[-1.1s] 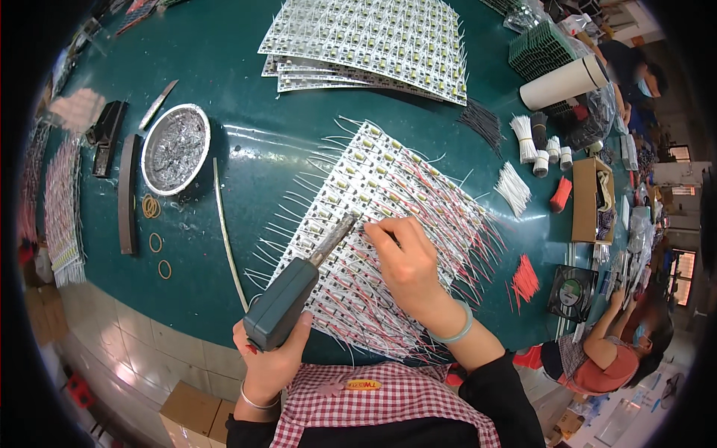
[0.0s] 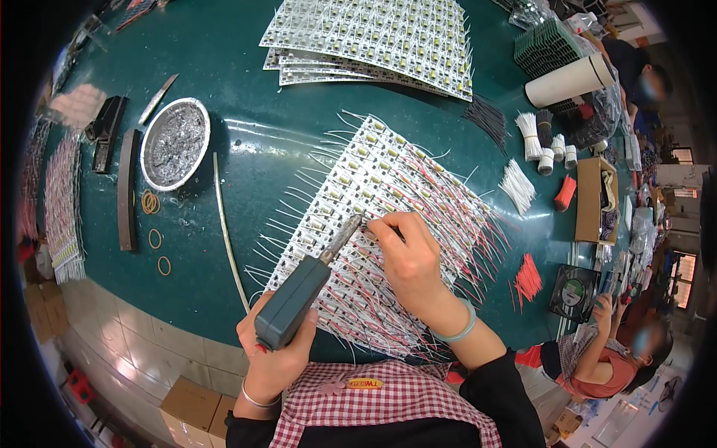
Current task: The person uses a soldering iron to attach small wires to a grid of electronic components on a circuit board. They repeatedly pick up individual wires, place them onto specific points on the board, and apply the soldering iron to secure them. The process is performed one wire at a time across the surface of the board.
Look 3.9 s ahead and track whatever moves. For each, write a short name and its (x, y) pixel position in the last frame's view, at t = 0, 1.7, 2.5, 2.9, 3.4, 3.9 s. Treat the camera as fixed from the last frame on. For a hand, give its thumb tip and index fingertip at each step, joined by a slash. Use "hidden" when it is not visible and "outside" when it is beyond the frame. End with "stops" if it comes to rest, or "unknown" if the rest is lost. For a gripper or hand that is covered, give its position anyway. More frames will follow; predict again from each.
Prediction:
dark green soldering gun: (296, 297) (286, 316) (282, 316) (281, 316) (275, 326) (282, 327)
left hand: (311, 312)/(301, 300) (301, 328)/(291, 314) (298, 326)/(290, 319) (299, 329)/(288, 315) (294, 337)/(282, 323) (296, 336)/(285, 326)
right hand: (383, 241)/(376, 225) (376, 254)/(367, 238) unknown

